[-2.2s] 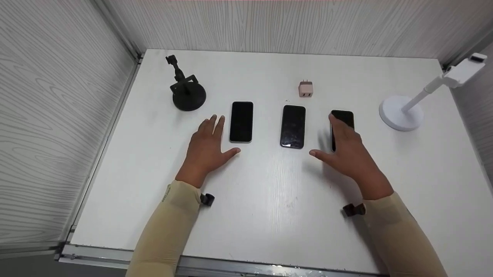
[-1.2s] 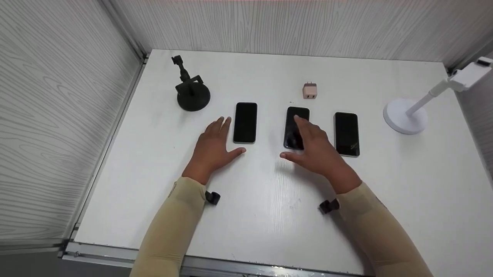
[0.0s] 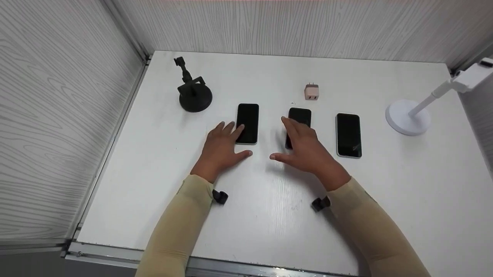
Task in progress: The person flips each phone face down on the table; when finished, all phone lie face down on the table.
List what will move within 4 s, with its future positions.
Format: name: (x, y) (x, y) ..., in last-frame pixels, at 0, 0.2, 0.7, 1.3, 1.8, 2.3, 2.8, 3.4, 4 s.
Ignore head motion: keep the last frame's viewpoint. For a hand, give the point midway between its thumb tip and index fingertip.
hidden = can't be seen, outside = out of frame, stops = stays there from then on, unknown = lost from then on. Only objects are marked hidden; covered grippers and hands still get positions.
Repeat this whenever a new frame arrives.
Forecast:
mint green phone: (247, 124) (248, 124) (246, 129) (244, 134) (244, 140) (242, 145) (241, 152) stops

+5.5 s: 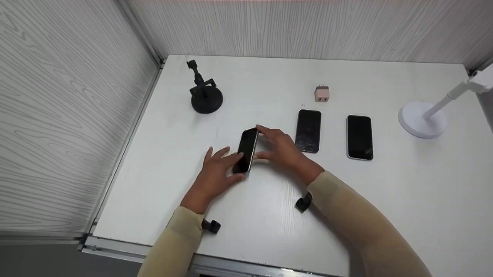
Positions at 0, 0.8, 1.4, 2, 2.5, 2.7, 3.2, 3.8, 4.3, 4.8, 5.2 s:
mint green phone: (246, 151) (244, 149) (242, 149) (237, 149) (233, 149) (232, 149) (230, 149) (225, 150) stops
left hand: (241, 161) (239, 158) (238, 157) (231, 154) (222, 154) (220, 154) (217, 155) (212, 156) stops
right hand: (252, 137) (246, 136) (243, 140) (240, 147) (239, 150) (238, 150) (234, 155) (229, 158) unknown

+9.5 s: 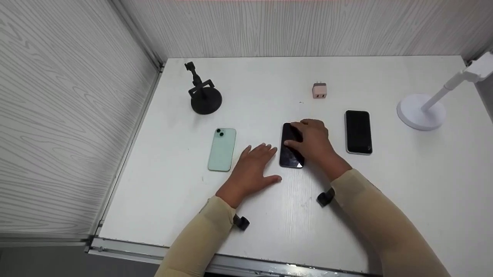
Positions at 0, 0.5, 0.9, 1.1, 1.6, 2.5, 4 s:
left hand: (275, 159) (280, 159) (281, 159) (281, 160) stops
right hand: (285, 128) (285, 132) (285, 135) (286, 137) (295, 139) (298, 141) (290, 138)

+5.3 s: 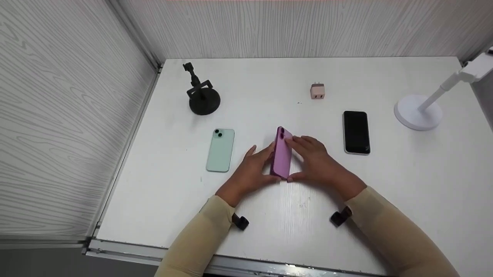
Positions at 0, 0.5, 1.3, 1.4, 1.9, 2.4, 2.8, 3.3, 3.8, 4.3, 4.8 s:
left hand: (275, 156) (274, 158) (271, 161) (271, 161) (270, 161) (270, 162) (271, 161) (271, 161) (271, 164) stops

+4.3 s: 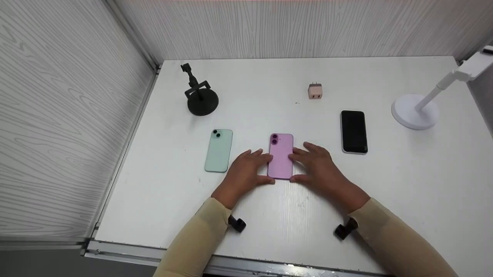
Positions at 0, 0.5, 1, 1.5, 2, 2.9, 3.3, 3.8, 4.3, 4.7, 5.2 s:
black-screened phone with silver rim: (354, 132) (354, 132) (354, 132) (354, 132) (353, 134) (349, 147) (349, 149) (349, 153) (349, 157) (349, 158) (350, 161)
left hand: (270, 165) (269, 166) (269, 166) (269, 166) (269, 166) (283, 164) (304, 171) (321, 172) (331, 168) unknown
right hand: (286, 163) (290, 159) (329, 124) (348, 114) (348, 118) (345, 130) (345, 132) (345, 135) (345, 138) (347, 141) (348, 143)

